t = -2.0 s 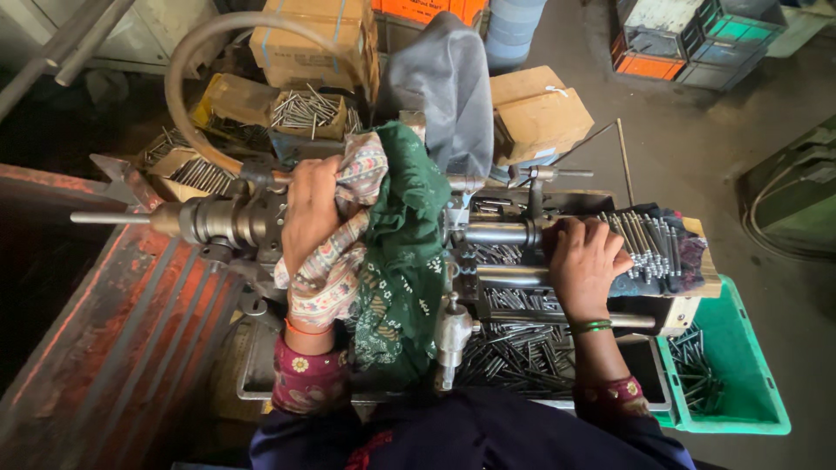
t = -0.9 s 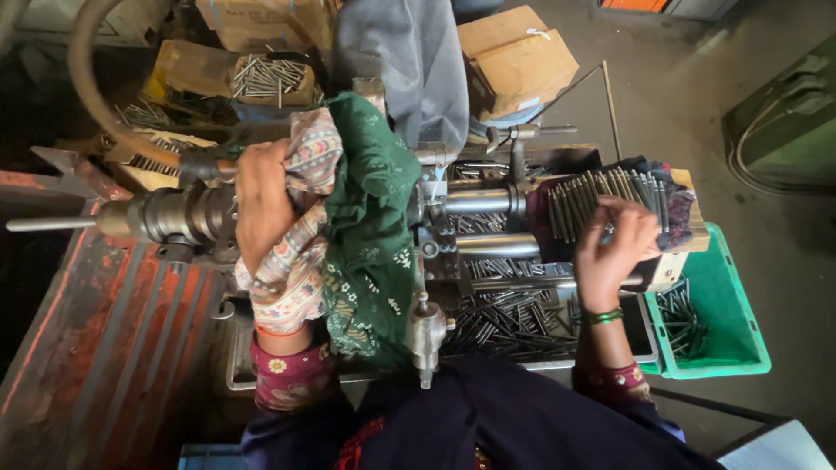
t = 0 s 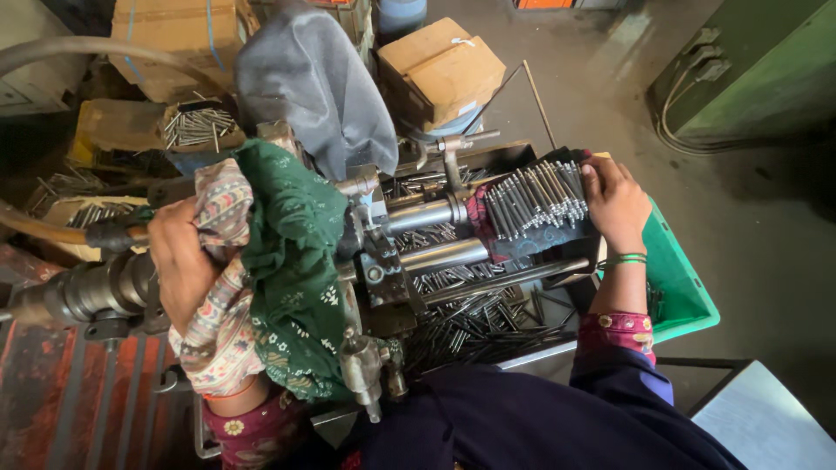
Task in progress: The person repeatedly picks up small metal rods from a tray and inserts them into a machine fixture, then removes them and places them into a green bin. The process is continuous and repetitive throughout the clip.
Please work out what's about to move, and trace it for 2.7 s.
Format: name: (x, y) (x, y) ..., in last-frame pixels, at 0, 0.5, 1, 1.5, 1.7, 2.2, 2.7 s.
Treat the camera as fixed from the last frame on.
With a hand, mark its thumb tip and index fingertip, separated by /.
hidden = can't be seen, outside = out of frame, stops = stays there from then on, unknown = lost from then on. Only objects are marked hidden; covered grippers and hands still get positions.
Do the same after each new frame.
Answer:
left hand: (244, 231)/(202, 203) (246, 231)/(204, 207) (249, 240)/(206, 212) (228, 233)/(202, 200) (220, 234)/(196, 207) (211, 252)/(176, 241) (205, 258)/(166, 248)
right hand: (587, 168)/(590, 163) (591, 169)/(603, 172) (591, 171)/(602, 174) (597, 180)/(608, 182) (600, 187)/(610, 186) (594, 183)/(603, 179) (612, 195)/(607, 197)

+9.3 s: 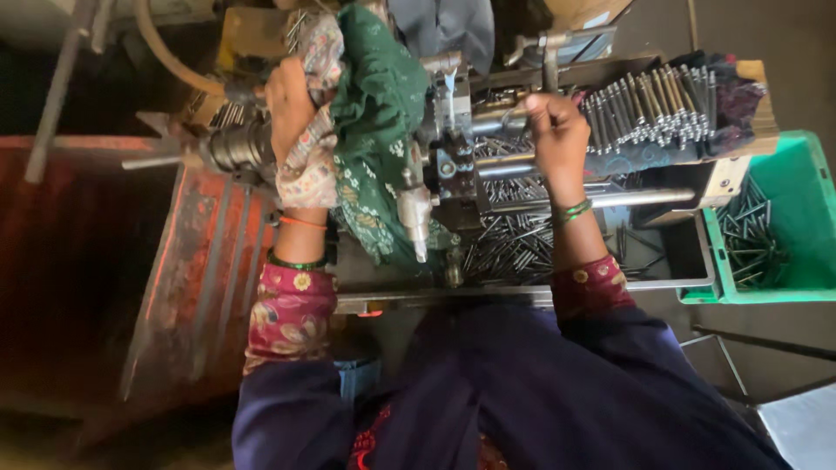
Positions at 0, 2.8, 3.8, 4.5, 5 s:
small metal rod: (513, 111) (418, 115) (422, 121) hidden hidden
right hand: (526, 100)/(522, 104) (477, 140)/(478, 104) (563, 228)/(556, 204) (555, 224)/(557, 219) (565, 230)/(557, 220)

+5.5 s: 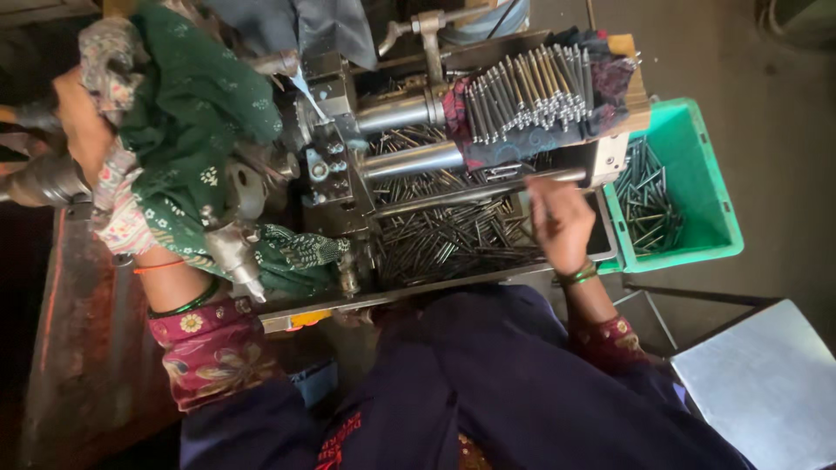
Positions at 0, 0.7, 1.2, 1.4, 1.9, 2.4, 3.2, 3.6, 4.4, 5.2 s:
right hand: (532, 193)/(531, 186) (565, 132)/(576, 136) (583, 72)/(586, 63) (553, 60)/(561, 47) (560, 56)/(566, 50) (472, 245)/(471, 240) (460, 254)/(460, 246) (460, 252)/(459, 243) (461, 247)/(460, 238) (456, 255)/(453, 245)

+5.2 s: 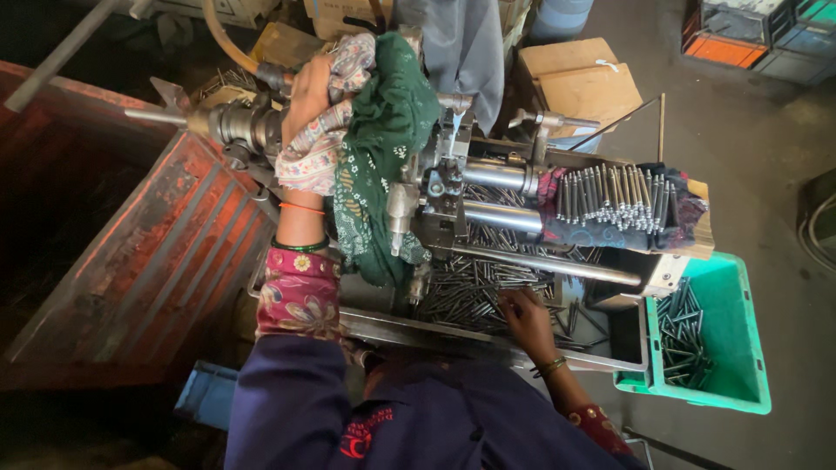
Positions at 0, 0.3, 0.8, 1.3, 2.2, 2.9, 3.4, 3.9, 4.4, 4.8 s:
small metal rod: hidden hidden hidden hidden (514, 273) hidden hidden hidden (486, 163) (472, 165)
left hand: (347, 93)/(335, 61) (347, 89)/(336, 59) (347, 90)/(336, 60) (352, 96)/(342, 61) (352, 93)/(343, 56) (363, 95)/(352, 62) (364, 93)/(354, 62) (361, 92)/(348, 59) (369, 90)/(353, 59) (368, 92)/(355, 63)
right hand: (502, 301)/(502, 292) (502, 302)/(501, 292) (501, 302)/(499, 293) (504, 301)/(505, 294) (503, 285)/(507, 279) (470, 156)/(474, 158) (463, 154)/(468, 159) (487, 158)/(488, 161) (509, 162)/(512, 162) (504, 164)/(505, 167)

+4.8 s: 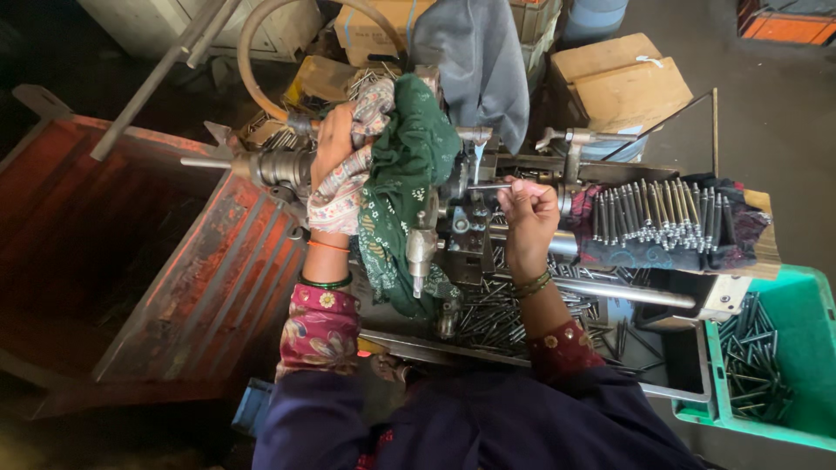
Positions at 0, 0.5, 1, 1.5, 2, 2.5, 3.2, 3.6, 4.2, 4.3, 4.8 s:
small metal rod: (489, 187) (486, 184) (471, 183) (471, 182) (471, 181) (472, 181) (473, 181) (473, 179) hidden hidden hidden
right hand: (522, 184)/(524, 186) (511, 191)/(507, 190) (497, 207)/(486, 185) (503, 208)/(486, 180) (499, 211)/(486, 182) (496, 214)/(486, 183) (495, 214)/(487, 182) (495, 212)/(487, 181) (544, 225)/(545, 201) (608, 219)/(607, 205) (736, 195)/(741, 193)

